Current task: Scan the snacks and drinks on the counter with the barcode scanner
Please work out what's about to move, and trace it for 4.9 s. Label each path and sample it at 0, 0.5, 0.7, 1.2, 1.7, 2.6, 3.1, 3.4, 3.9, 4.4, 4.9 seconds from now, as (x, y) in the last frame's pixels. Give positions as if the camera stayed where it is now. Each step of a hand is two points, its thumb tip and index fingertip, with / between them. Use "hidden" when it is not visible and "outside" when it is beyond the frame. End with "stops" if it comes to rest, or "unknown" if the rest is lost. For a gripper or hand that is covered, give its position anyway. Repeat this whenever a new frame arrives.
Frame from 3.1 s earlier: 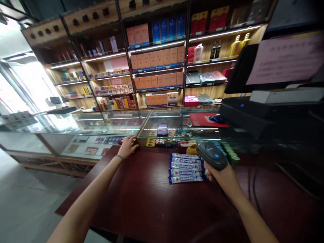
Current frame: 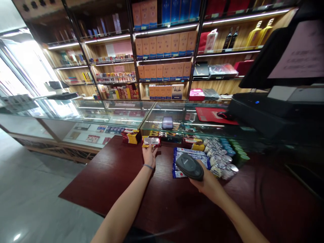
black barcode scanner: (190, 167) (199, 162) (202, 161) (204, 160) (205, 161) (213, 157) (238, 152) (251, 151) (249, 151) (239, 153) (191, 162)
yellow and red snack packet: (151, 141) (149, 138) (137, 133) (129, 133) (132, 132) stops
yellow and red snack packet: hidden hidden hidden hidden hidden hidden (198, 141) (198, 141) (198, 141) (165, 138) (154, 142)
left hand: (152, 143)/(148, 143) (148, 141)/(145, 144) (136, 136)/(133, 139) (126, 136)/(130, 134) (131, 136)/(133, 136) (138, 140)/(138, 130) (175, 142)/(178, 134) (196, 149)/(200, 142) (195, 146)/(198, 147) (165, 141)/(162, 141) (154, 144)/(152, 143)
right hand: (190, 177)/(189, 166) (194, 169)/(195, 159) (197, 168)/(199, 160) (198, 167)/(200, 160) (198, 165)/(201, 162) (204, 163)/(208, 159) (225, 156)/(228, 155) (237, 154)/(240, 158) (235, 154)/(238, 154) (226, 156)/(230, 158) (188, 170)/(190, 161)

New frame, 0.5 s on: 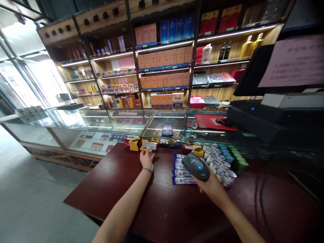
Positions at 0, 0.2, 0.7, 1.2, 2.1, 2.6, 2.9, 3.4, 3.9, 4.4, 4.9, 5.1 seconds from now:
black barcode scanner: (196, 167) (199, 166) (201, 166) (201, 166) (209, 162) (232, 157) (244, 155) (242, 156) (232, 158) (189, 168) (178, 173) (178, 173)
yellow and red snack packet: (149, 145) (138, 140) (131, 140) (134, 139) stops
yellow and red snack packet: hidden hidden hidden hidden hidden (196, 147) (196, 147) (196, 148) (164, 144) (154, 149) stops
left hand: (148, 147)/(146, 151) (137, 143)/(134, 146) (128, 143)/(131, 142) (132, 143)/(135, 143) (139, 147)/(139, 137) (174, 148)/(176, 141) (195, 155)/(197, 149) (194, 152)/(197, 153) (164, 148)/(162, 148) (154, 151)/(153, 150) stops
right hand: (191, 175)/(193, 164) (193, 173)/(196, 165) (195, 172)/(197, 166) (195, 170)/(198, 168) (201, 168)/(205, 165) (219, 161)/(223, 160) (231, 159)/(235, 163) (229, 159)/(233, 159) (220, 161)/(225, 163) (186, 175)/(188, 167) (179, 183)/(179, 170) (179, 183)/(180, 171)

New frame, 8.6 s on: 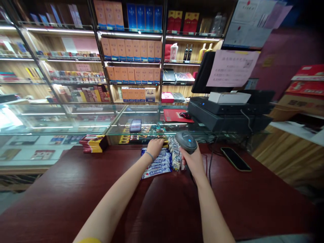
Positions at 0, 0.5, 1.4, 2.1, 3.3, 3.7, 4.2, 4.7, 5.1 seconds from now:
black barcode scanner: (186, 142) (186, 131) (142, 150) (139, 154) (145, 146) (155, 135) (188, 129) (199, 128) (195, 127)
yellow and red snack packet: (164, 141) (140, 137) (115, 146) (112, 144) (96, 138) (93, 136) stops
left hand: (161, 144)/(164, 142) (138, 137)/(137, 136) (115, 147)/(114, 147) (111, 147)/(110, 147) (100, 143)/(100, 137) (105, 141)/(104, 134) (152, 141)/(155, 138) (161, 147)/(162, 146) (156, 140)/(157, 138)
right hand: (179, 147)/(186, 146) (179, 137)/(184, 133) (138, 160)/(139, 152) (137, 162)/(137, 152) (140, 154)/(145, 157) (150, 144)/(157, 150) (183, 137)/(188, 141) (193, 135)/(198, 140) (190, 134)/(194, 140)

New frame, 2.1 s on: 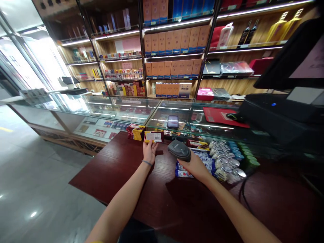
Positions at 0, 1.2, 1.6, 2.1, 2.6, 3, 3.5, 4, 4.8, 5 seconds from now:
black barcode scanner: (180, 151) (187, 145) (205, 136) (258, 136) (280, 138) (273, 136) (214, 136) (182, 150) (185, 148) (186, 146)
yellow and red snack packet: (153, 136) (140, 128) (138, 126) (138, 126) (138, 126) (138, 126) (138, 126) (138, 126) (138, 126) hidden
yellow and red snack packet: (198, 144) (198, 144) (198, 144) (198, 144) (202, 143) (201, 140) (163, 135) (153, 136) (151, 134) (142, 129)
left hand: (152, 138)/(150, 138) (141, 133)/(142, 128) (147, 132)/(146, 126) (192, 141)/(196, 139) (201, 149)/(202, 148) (197, 141)/(198, 138) (163, 138)/(161, 138) (154, 139)/(152, 140) (150, 137)/(149, 139) (141, 133)/(139, 133)
right hand: (178, 159)/(178, 150) (182, 152)/(186, 156) (197, 144)/(204, 153) (247, 146)/(254, 152) (267, 146)/(276, 155) (261, 144)/(267, 154) (207, 145)/(215, 153) (181, 160)/(181, 158) (184, 158)/(182, 153) (184, 155)/(184, 152)

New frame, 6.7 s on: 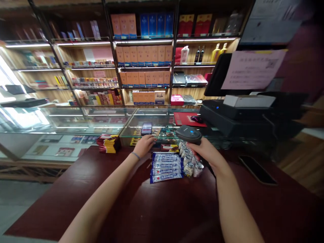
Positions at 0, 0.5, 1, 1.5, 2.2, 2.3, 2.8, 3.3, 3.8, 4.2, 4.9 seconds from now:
black barcode scanner: (189, 135) (207, 135) (208, 133) (199, 130) (151, 156) (151, 157) (152, 156) (153, 150) (152, 151) (155, 149) (175, 136)
yellow and red snack packet: (170, 147) (174, 147) (174, 146) (147, 139) (127, 148) (128, 148) (128, 147) (113, 136) (109, 138) (111, 138) (108, 136)
left hand: (155, 142)/(157, 140) (170, 151)/(174, 150) (171, 149)/(171, 149) (147, 142)/(145, 140) (130, 149)/(127, 148) (130, 149)/(127, 148) (130, 148)/(127, 148) (116, 138)/(114, 139) (108, 140)/(110, 140) (113, 143)/(111, 139) (134, 142)/(133, 137)
right hand: (185, 145)/(193, 150) (204, 144)/(213, 149) (203, 142)/(211, 147) (190, 138)/(196, 146) (150, 166)/(150, 160) (150, 166)/(150, 160) (151, 165)/(150, 159) (150, 159)/(150, 155) (149, 159)/(149, 154) (151, 157)/(151, 154) (170, 144)/(176, 150)

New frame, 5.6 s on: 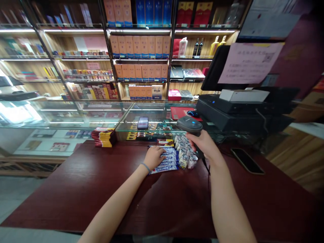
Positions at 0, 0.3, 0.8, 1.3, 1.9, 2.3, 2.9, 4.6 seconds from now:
black barcode scanner: (190, 126) (189, 127) (175, 131) (147, 151) (140, 159) (141, 159) (139, 162) hidden
blue and white snack stick: (168, 149) (168, 149) (130, 141) (116, 149) (111, 150) (100, 149) (97, 152) (100, 150)
left hand: (167, 157)/(167, 154) (165, 155)/(167, 154) (131, 140)/(131, 138) (118, 146)/(122, 146) (116, 146)/(118, 147) (102, 152)/(103, 148) (101, 155)/(103, 151) (163, 151)/(164, 150)
right hand: (185, 135)/(191, 142) (183, 135)/(188, 141) (169, 139)/(175, 145) (146, 161)/(146, 154) (141, 169)/(140, 158) (140, 168)/(140, 158) (139, 171)/(138, 160) unknown

